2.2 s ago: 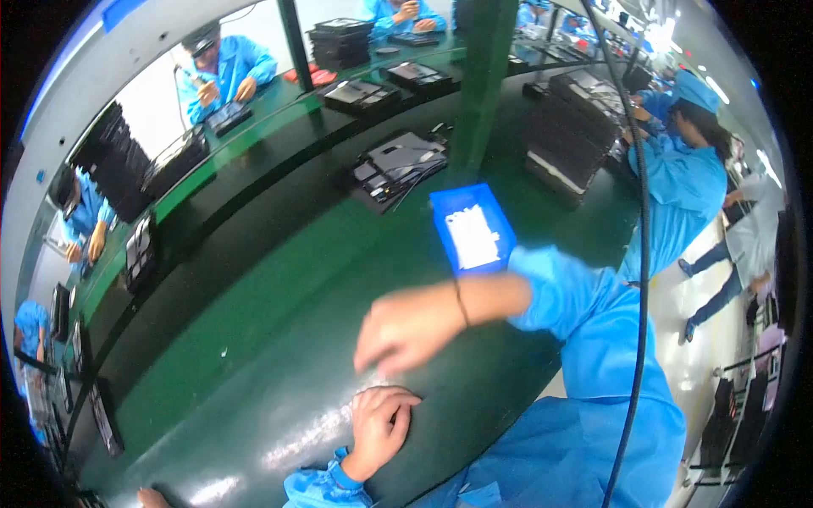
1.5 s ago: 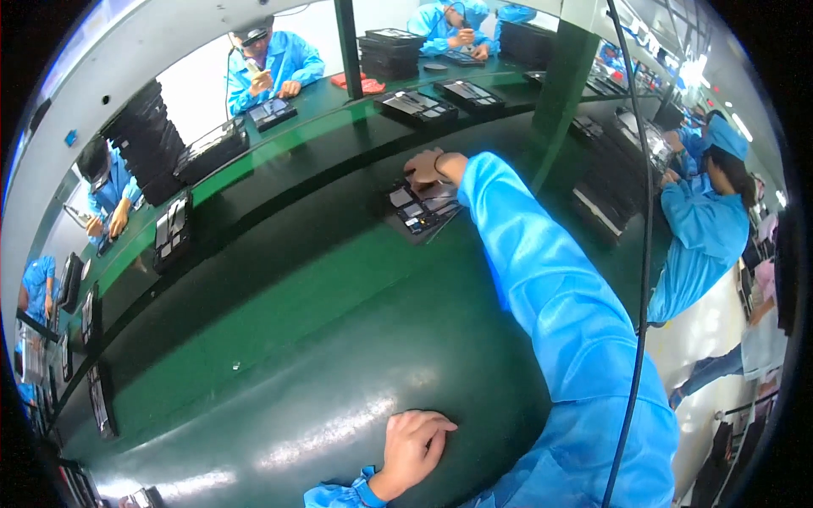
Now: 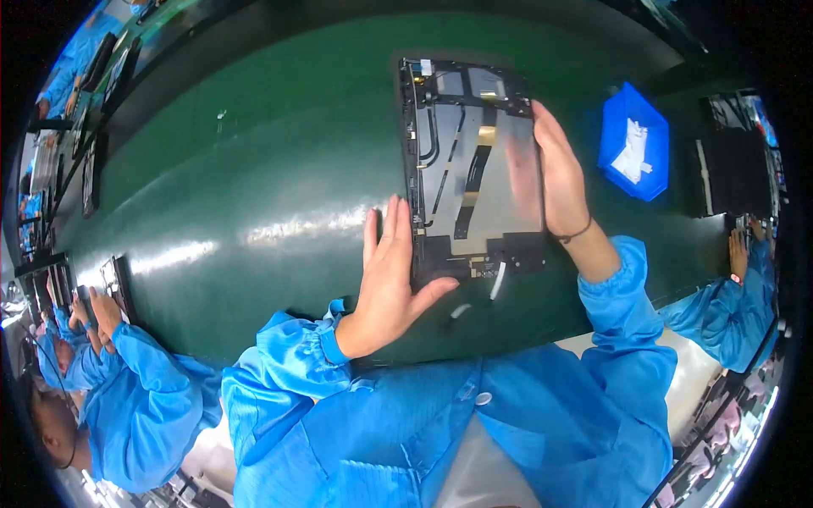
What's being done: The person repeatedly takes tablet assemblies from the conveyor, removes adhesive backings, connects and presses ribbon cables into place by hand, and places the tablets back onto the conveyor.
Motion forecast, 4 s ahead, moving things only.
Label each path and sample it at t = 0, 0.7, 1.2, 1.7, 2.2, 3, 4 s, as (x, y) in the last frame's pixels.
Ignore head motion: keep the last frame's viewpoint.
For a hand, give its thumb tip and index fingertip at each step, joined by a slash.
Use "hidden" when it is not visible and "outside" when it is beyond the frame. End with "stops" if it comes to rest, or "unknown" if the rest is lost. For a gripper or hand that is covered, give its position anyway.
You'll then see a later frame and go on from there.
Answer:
open tablet assembly: (473, 171) (455, 180) stops
wide black and gold ribbon cable: (478, 171) (472, 233) (466, 283) (465, 177) (468, 179) (440, 140) (440, 140)
narrow black ribbon cable: (489, 292) (489, 292) (489, 292) (489, 292) (489, 292) (489, 292) (505, 305)
white adhesive backing strip: hidden hidden (454, 238) (662, 138) hidden hidden hidden
left hand: (450, 284)/(399, 201) (453, 220)/(454, 200) (442, 263)/(454, 260) (455, 186)/(449, 177) (456, 190)/(450, 178) (433, 177)/(442, 141) (473, 275)/(498, 272)
right hand: (541, 124)/(525, 105) (528, 160)/(526, 131) (469, 249)/(472, 234) (664, 148)/(674, 141) (497, 292)/(485, 252) (521, 264)/(503, 255) (503, 250)/(499, 243)

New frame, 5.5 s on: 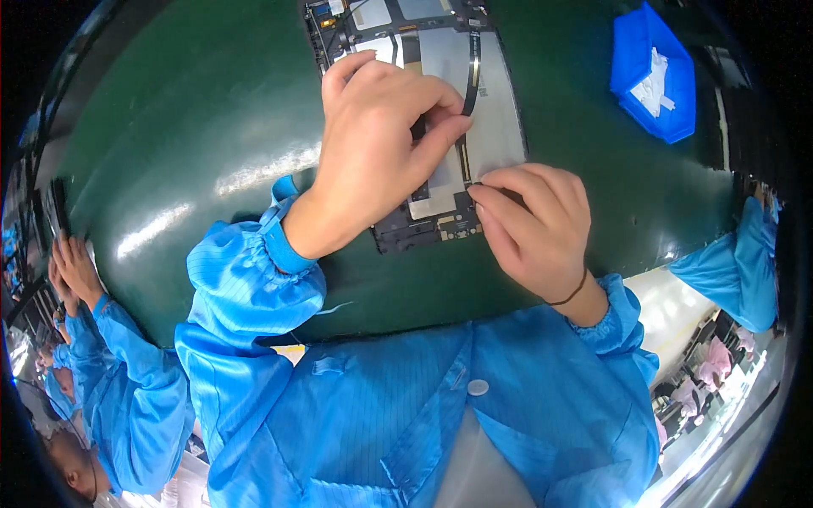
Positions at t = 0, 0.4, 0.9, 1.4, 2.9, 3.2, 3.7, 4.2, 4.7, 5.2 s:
narrow black ribbon cable: (467, 112) (470, 119) (466, 119) hidden (473, 121) (479, 125) (471, 120) (468, 114) (470, 113) (470, 105)

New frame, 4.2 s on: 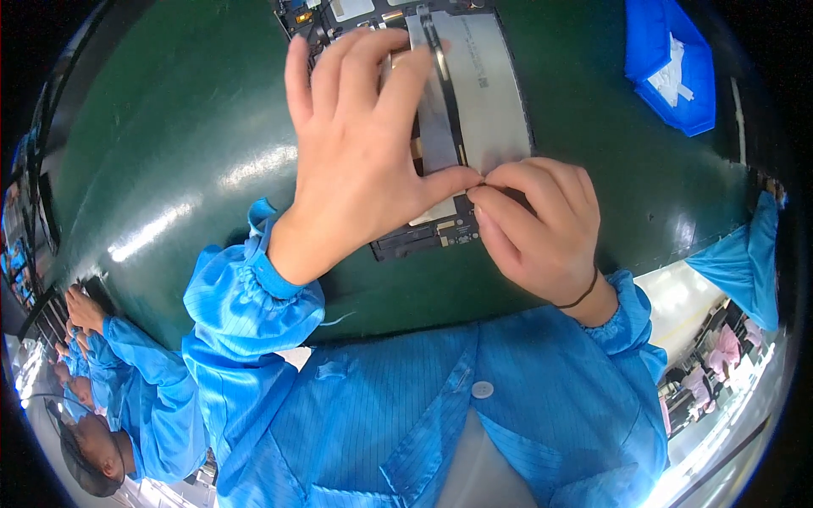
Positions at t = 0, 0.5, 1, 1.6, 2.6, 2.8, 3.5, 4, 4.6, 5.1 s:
open tablet assembly: hidden hidden hidden hidden hidden hidden outside hidden (472, 65) (440, 109)
left hand: (451, 151)/(442, 61) (440, 136)/(425, 50) (480, 268)/(469, 139) (414, 207)/(335, 105) (325, 90)/(298, 50) (366, 83)/(338, 36) (396, 81)/(401, 61) (421, 68)/(374, 10) (470, 235)/(380, 158) (435, 177)/(420, 126)
right hand: (490, 211)/(488, 195) (493, 206)/(490, 191) (494, 208)/(489, 192) (531, 161)/(545, 110) unknown

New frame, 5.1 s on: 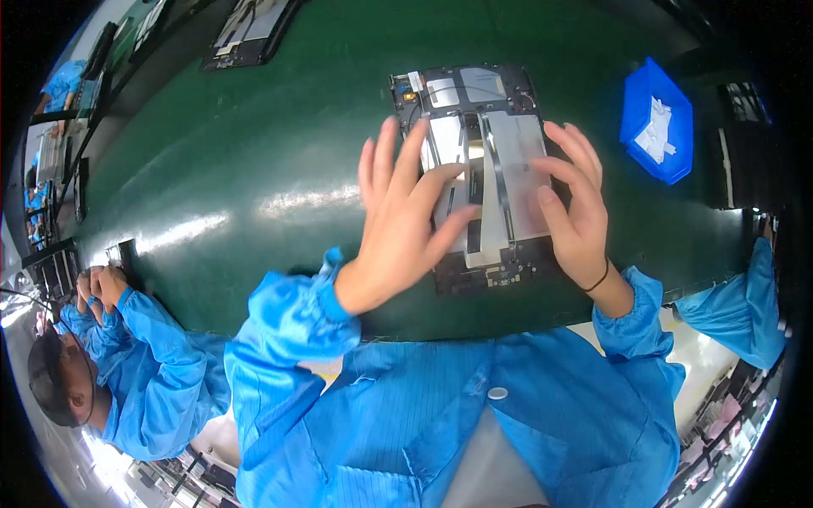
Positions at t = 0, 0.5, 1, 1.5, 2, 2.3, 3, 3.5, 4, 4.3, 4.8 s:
wide black and gold ribbon cable: (475, 184) (486, 288) (486, 194) (476, 200) (472, 116) stops
narrow black ribbon cable: (499, 184) (499, 184) (499, 184) (499, 184) (499, 184) (499, 184) (506, 277) (507, 266) (514, 178) (522, 181) (537, 185)
left hand: (463, 212)/(458, 174) (452, 258)/(471, 259) (472, 200)/(476, 184) (463, 183)/(464, 167) (444, 167)/(437, 109) (441, 160)/(437, 110) (492, 246)/(495, 249) (497, 214)/(501, 208) (503, 184)/(494, 169) (511, 183)/(505, 169) (519, 180)/(529, 170)
right hand: (547, 189)/(537, 158) (486, 245)/(487, 232) (695, 133)/(698, 121) (504, 279)/(488, 245) (501, 261)/(471, 226) (506, 195)/(493, 155) (515, 240)/(516, 228) (657, 136)/(660, 128) (522, 246)/(519, 228) (531, 242)/(530, 227) (550, 242)/(551, 228)

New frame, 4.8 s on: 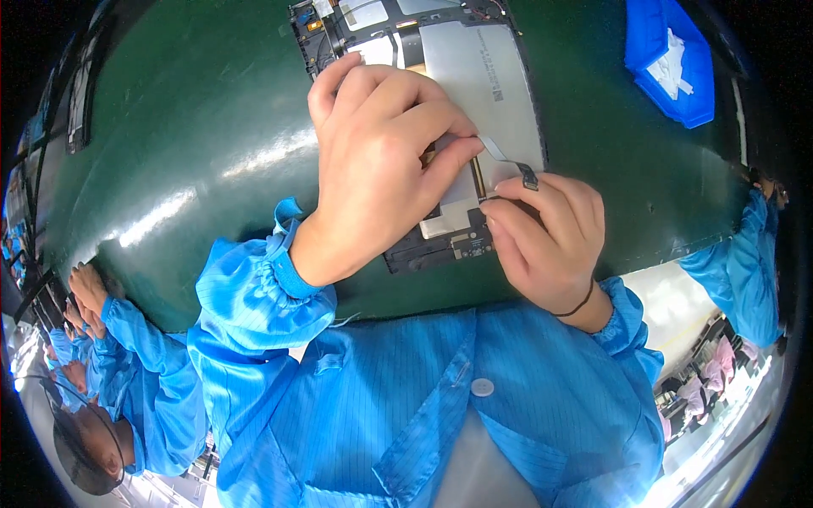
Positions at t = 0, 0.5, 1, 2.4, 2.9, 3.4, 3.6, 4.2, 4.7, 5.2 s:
open tablet assembly: (427, 130) (427, 130) (427, 130) (410, 105) (422, 84) outside outside outside stops
open tablet assembly: hidden hidden hidden hidden hidden hidden hidden outside (656, 3) hidden
narrow black ribbon cable: (483, 140) (490, 143) (487, 145) (450, 104) outside stops
left hand: (450, 143)/(461, 130) (470, 146)/(469, 130) (463, 145)/(466, 131) (423, 132)/(367, 45) (391, 142)/(321, 86) (348, 88)/(320, 45) (344, 113)/(311, 67) (407, 151)/(369, 87) (459, 155)/(438, 95) (495, 140)/(507, 109)

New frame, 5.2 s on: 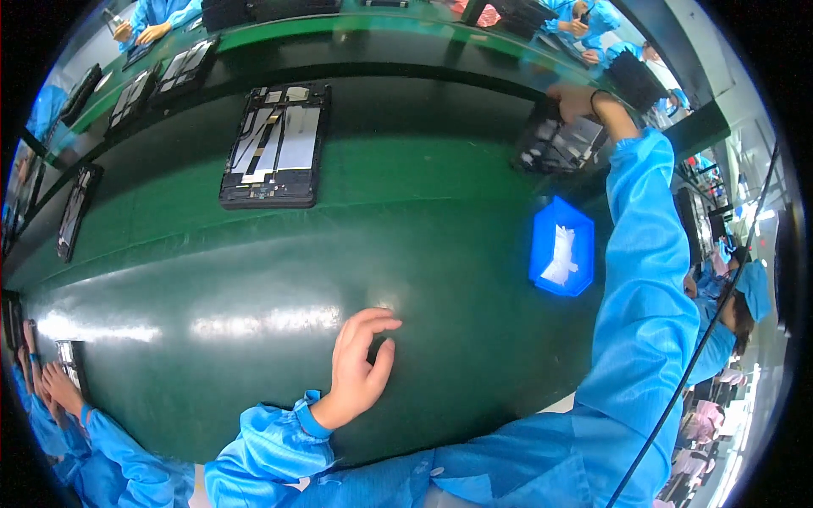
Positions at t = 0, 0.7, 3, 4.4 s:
open tablet assembly: (559, 137) (445, 244) (455, 341) (455, 341)
wide black and gold ribbon cable: hidden (444, 249) (456, 342) (453, 334)
white adhesive backing strip: hidden (461, 350) (461, 350) (478, 403)
left hand: (389, 343)/(395, 322) (422, 357)/(372, 283) (445, 348)/(436, 337) (456, 399)/(474, 396)
right hand: (572, 124)/(553, 108) (496, 166)/(476, 158) (603, 281)/(604, 259) (479, 396)/(476, 389)

